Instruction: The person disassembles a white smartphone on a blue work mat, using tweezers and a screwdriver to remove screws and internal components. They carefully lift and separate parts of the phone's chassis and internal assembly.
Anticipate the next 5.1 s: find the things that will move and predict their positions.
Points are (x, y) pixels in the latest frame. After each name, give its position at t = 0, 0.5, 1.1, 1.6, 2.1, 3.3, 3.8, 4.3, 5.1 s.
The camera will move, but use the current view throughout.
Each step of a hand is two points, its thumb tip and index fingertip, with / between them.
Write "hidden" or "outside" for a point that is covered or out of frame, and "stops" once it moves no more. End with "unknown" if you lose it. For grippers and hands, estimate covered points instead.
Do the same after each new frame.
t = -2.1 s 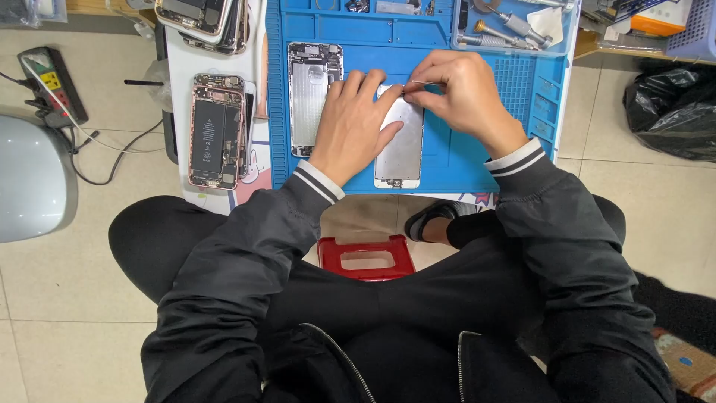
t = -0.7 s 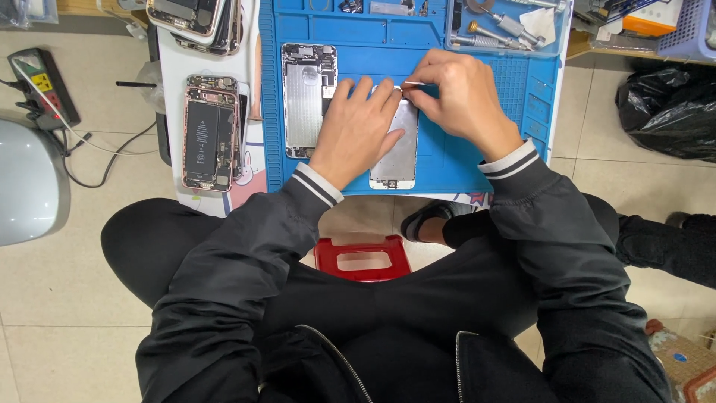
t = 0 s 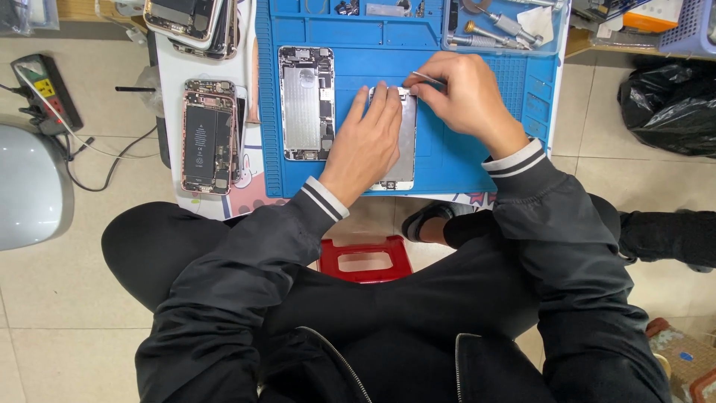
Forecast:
metal tweezers: (432, 79) (425, 83) (427, 84) (474, 95) (600, 91) (593, 84) (588, 83) (587, 82) (583, 87)
right hand: (413, 83)/(408, 86) (411, 88)/(409, 86) (410, 90)/(411, 91) (468, 81)/(460, 87) (577, 88)/(583, 85) (570, 85)/(573, 90) (568, 86)/(568, 90) stops

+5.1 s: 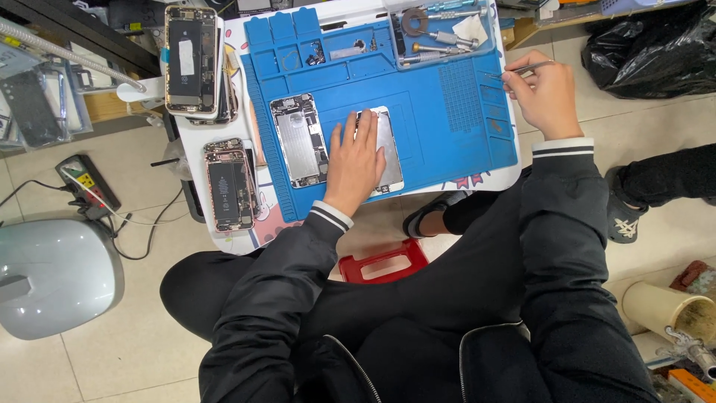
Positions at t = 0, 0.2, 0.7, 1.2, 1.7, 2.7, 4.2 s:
metal tweezers: (521, 69) (520, 65) (518, 67) (530, 70) (517, 69) (515, 117) (488, 60)
right hand: (505, 72)/(508, 75) (504, 69)/(505, 73) (503, 71)/(505, 74) (516, 73)/(518, 74) (499, 73)/(501, 69) (493, 116)/(491, 112) (470, 57)/(467, 55)

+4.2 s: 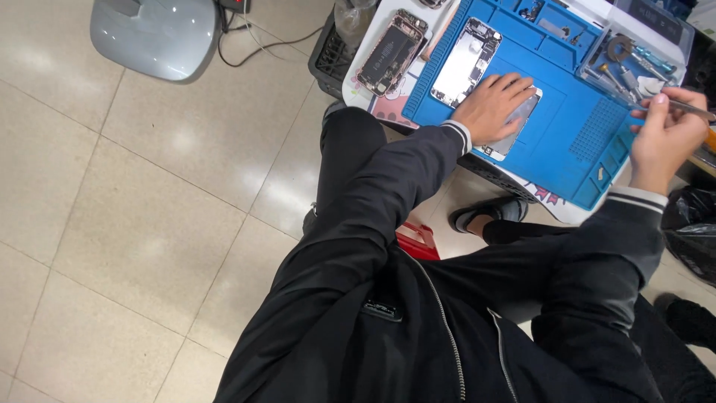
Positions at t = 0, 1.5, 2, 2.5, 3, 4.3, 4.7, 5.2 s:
metal tweezers: (675, 104) (707, 96) outside (677, 143) (675, 138) (676, 131) (672, 110) (643, 76)
left hand: (523, 120)/(535, 88) (529, 117)/(544, 86) (526, 117)/(541, 84) (522, 118)/(541, 83) (518, 120)/(532, 87) (519, 120)/(536, 85) (523, 115)/(540, 83) (569, 70)/(587, 52)
right hand: (663, 92)/(662, 89) (691, 80)/(681, 81) outside (660, 133)/(665, 134) (661, 131)/(663, 128) (662, 124)/(662, 122) (654, 101)/(656, 99) (622, 66)/(620, 64)

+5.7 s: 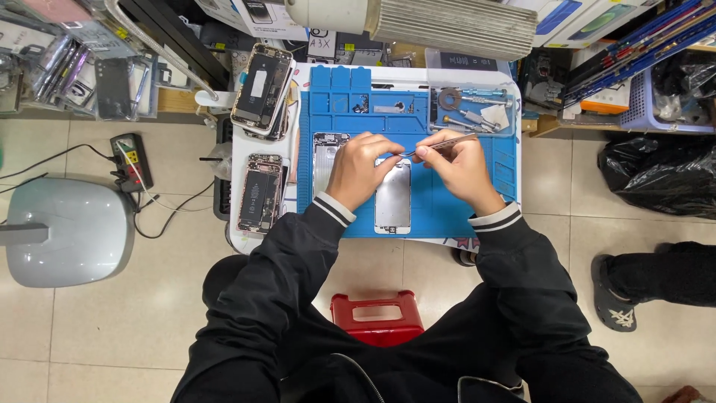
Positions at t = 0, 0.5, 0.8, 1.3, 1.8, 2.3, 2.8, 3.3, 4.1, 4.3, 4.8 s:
metal tweezers: (440, 144) (446, 138) (468, 127) (451, 144) (459, 174) (452, 181) (453, 190) stops
left hand: (397, 156)/(403, 152) (393, 149)/(398, 149) (397, 152)/(396, 150) (386, 148)/(389, 147) (394, 174)/(397, 171) (407, 170)/(411, 166) (413, 166)/(417, 161) (412, 168)/(416, 163) stops
right hand: (417, 148)/(416, 148) (426, 141)/(424, 141) (445, 126)/(448, 119) (429, 139)/(427, 134) (433, 168)/(434, 167) (424, 175)/(424, 175) (433, 175)/(422, 179) (427, 177)/(416, 183) stops

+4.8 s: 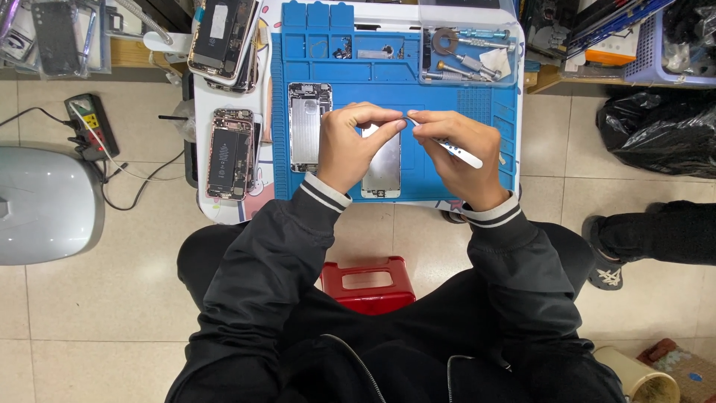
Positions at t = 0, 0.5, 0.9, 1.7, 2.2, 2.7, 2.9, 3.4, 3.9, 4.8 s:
metal tweezers: (444, 143) (449, 142) (444, 144) (435, 146) (424, 116) (421, 108) (419, 109) (411, 109) stops
left hand: (401, 121)/(403, 115) (401, 123)/(403, 117) (400, 123)/(402, 116) (396, 127)/(402, 118) (389, 164)/(373, 114) (390, 163)/(381, 116) stops
right hand: (415, 128)/(408, 134) (416, 128)/(411, 132) (414, 130)/(405, 134) (411, 131)/(404, 138) (417, 112)/(414, 109) (409, 114)/(405, 113) stops

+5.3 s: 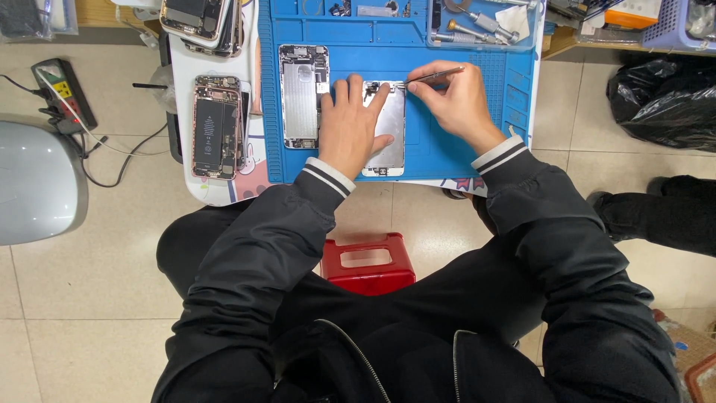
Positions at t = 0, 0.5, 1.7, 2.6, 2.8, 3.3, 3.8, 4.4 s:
metal tweezers: (430, 76) (443, 106) (446, 131) stops
silver precision screwdriver: (487, 22) (487, 22) (471, 63) (424, 58) (420, 58) stops
right hand: (410, 82)/(408, 79) (458, 87)/(441, 94) (458, 66)/(465, 64) (406, 65)/(407, 67) (401, 67)/(403, 69) stops

